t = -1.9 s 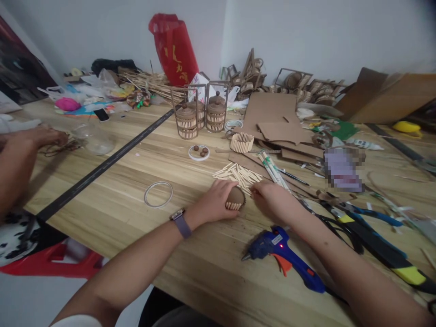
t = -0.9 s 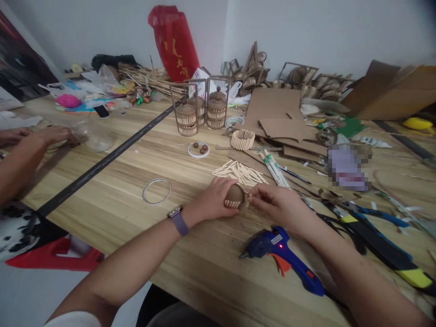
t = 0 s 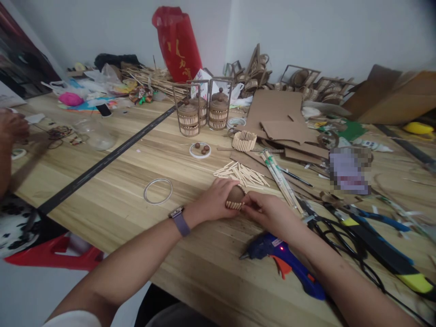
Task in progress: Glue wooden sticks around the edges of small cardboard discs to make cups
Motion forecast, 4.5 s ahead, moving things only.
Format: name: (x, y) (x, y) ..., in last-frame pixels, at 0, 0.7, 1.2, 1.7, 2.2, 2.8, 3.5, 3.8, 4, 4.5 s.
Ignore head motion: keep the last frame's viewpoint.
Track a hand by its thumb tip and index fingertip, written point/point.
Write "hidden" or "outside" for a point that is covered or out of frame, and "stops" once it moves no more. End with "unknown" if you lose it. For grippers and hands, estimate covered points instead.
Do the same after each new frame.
blue hot glue gun: (277, 248) (277, 248) (277, 248) hidden hidden (290, 215) (283, 220) (282, 220) stops
left hand: (236, 211)/(243, 185) (237, 213)/(244, 185) (238, 214)/(243, 182) (241, 217)/(242, 178) stops
right hand: (244, 207)/(244, 211) (244, 206)/(245, 211) (252, 207)/(252, 206) unknown

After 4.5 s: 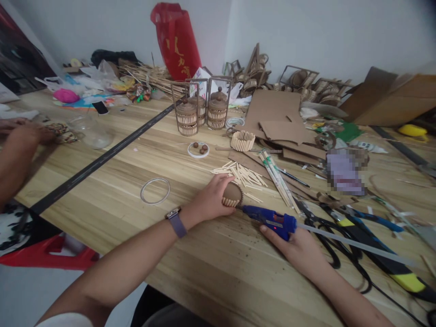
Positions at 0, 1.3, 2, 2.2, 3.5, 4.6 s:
blue hot glue gun: (277, 222) (287, 216) (270, 246) stops
short wooden stick: (252, 197) (252, 197) (252, 197) (252, 197) (239, 205) (239, 205)
right hand: (261, 224)/(255, 219) (270, 218)/(274, 232) (268, 214)/(276, 223) (265, 201)/(265, 207) (240, 206)/(242, 210) (240, 205)/(242, 210)

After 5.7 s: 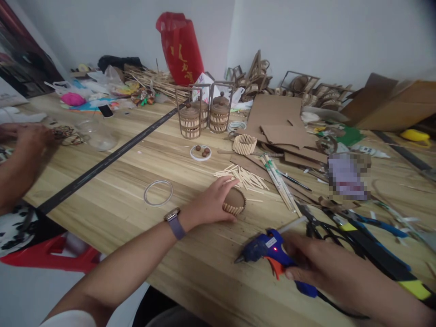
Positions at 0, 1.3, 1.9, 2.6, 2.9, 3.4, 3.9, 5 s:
blue hot glue gun: (272, 249) (299, 221) (287, 225) (280, 231) stops
left hand: (236, 224)/(241, 181) (240, 220)/(244, 183) (236, 218)/(242, 180) stops
right hand: (286, 267)/(290, 262) (293, 234)/(290, 225) (270, 234)/(265, 229) (266, 235)/(263, 234) stops

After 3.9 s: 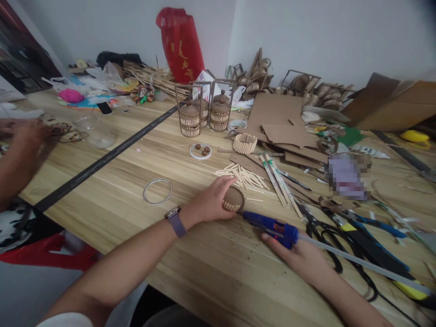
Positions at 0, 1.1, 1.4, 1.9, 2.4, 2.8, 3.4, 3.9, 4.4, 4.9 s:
blue hot glue gun: (278, 230) (278, 230) (278, 230) (278, 230) (284, 224) (280, 251) (273, 248) stops
short wooden stick: (255, 200) (255, 200) (255, 200) (255, 200) (255, 200) (255, 200) (254, 199) (257, 199) (242, 209) (240, 209)
right hand: (264, 232)/(260, 233) (264, 233)/(261, 231) (264, 233)/(261, 231) (264, 232)/(260, 232) (267, 227)/(263, 225) (274, 255)/(282, 276) (259, 197)/(255, 197) (259, 203)/(257, 206) (244, 211)/(244, 215) (244, 210)/(243, 214)

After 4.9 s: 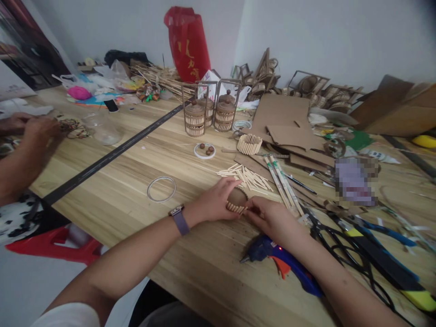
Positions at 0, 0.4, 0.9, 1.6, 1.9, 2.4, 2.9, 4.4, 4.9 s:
blue hot glue gun: (276, 252) (276, 252) (276, 252) (276, 252) (276, 252) (275, 247) (322, 225) (284, 232) (283, 232)
right hand: (247, 211)/(246, 215) (247, 211)/(245, 215) (247, 210)/(246, 216) (250, 212)/(246, 210) (264, 216)/(269, 224) (291, 266)/(284, 263) (303, 238)/(300, 230) (269, 235)/(264, 233) (268, 235)/(263, 233)

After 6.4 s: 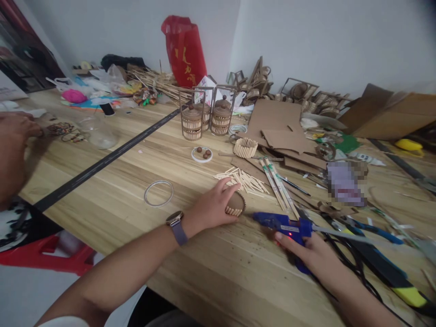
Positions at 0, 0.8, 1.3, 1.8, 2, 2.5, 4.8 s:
blue hot glue gun: (290, 229) (277, 249) (277, 249) (277, 249) (277, 249) (277, 249) (312, 219)
short wooden stick: hidden (254, 192) (254, 191) (244, 213) (242, 213) (242, 212) hidden
right hand: (274, 230)/(273, 236) (261, 194)/(257, 196) (260, 197)/(252, 191) (249, 214)/(248, 216) (246, 214)/(245, 216) (245, 213)/(246, 217) (292, 230)/(289, 232)

